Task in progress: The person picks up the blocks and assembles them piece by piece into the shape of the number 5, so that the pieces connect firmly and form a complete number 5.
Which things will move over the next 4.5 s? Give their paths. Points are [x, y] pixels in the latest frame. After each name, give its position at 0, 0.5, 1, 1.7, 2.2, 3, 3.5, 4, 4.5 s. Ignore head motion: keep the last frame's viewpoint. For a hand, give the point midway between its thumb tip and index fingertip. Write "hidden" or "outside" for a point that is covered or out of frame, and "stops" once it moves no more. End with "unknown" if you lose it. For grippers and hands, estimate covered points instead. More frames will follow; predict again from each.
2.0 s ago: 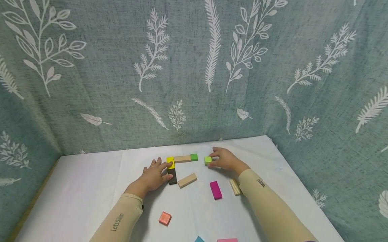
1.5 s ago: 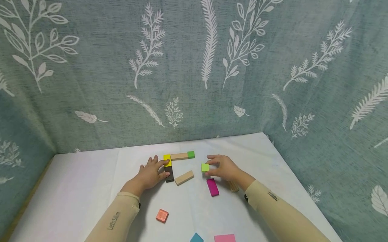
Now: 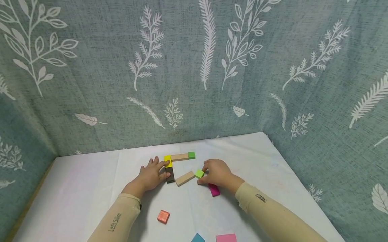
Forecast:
magenta rectangular block: [214, 190] [214, 190] [214, 190] [214, 190] [212, 186] [209, 184] [208, 185] stops
striped wooden block: [233, 186] [233, 186] [233, 182] [231, 178] [233, 166] stops
right hand: [196, 177] [211, 178] [232, 184] [211, 194] [209, 187] [207, 193] [205, 195] stops

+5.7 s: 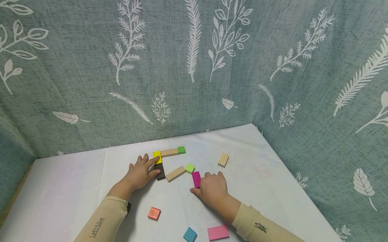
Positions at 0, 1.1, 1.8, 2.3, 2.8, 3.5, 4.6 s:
striped wooden block: [223, 160] [223, 160] [223, 160] [224, 159] [224, 166] [209, 198] [204, 197]
right hand: [195, 191] [205, 180] [226, 167] [220, 160] [222, 172] [208, 200] [201, 201]

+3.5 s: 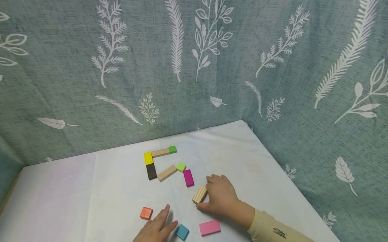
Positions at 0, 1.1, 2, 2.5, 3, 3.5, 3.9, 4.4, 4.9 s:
striped wooden block: [199, 195] [194, 195] [192, 194] stops
pink rectangular block: [210, 227] [210, 227] [210, 227] [210, 227] [210, 227] [210, 227] [213, 225] [188, 237] [187, 237]
right hand: [199, 197] [192, 199] [190, 197] [191, 187] [185, 180] [191, 175] [191, 178] [193, 178] [194, 179]

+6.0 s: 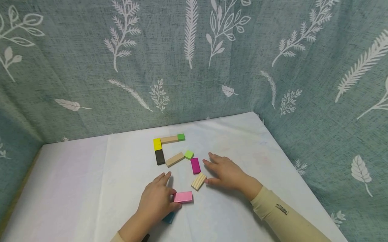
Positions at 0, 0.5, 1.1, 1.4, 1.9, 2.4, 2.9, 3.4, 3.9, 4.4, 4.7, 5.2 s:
blue square block: [169, 218] [169, 218] [169, 218] [169, 218] [169, 218] [169, 218] [166, 209] [168, 210] [169, 198] [172, 198] stops
left hand: [174, 200] [176, 198] [178, 199] [179, 199] [178, 200] [163, 209] [163, 214] [163, 211] [164, 205] [167, 203] [167, 205] [148, 197]

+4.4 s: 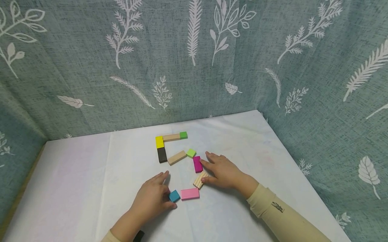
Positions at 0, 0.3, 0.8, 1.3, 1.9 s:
left hand: [169, 201] [169, 203] [150, 195] [149, 195] [156, 190]

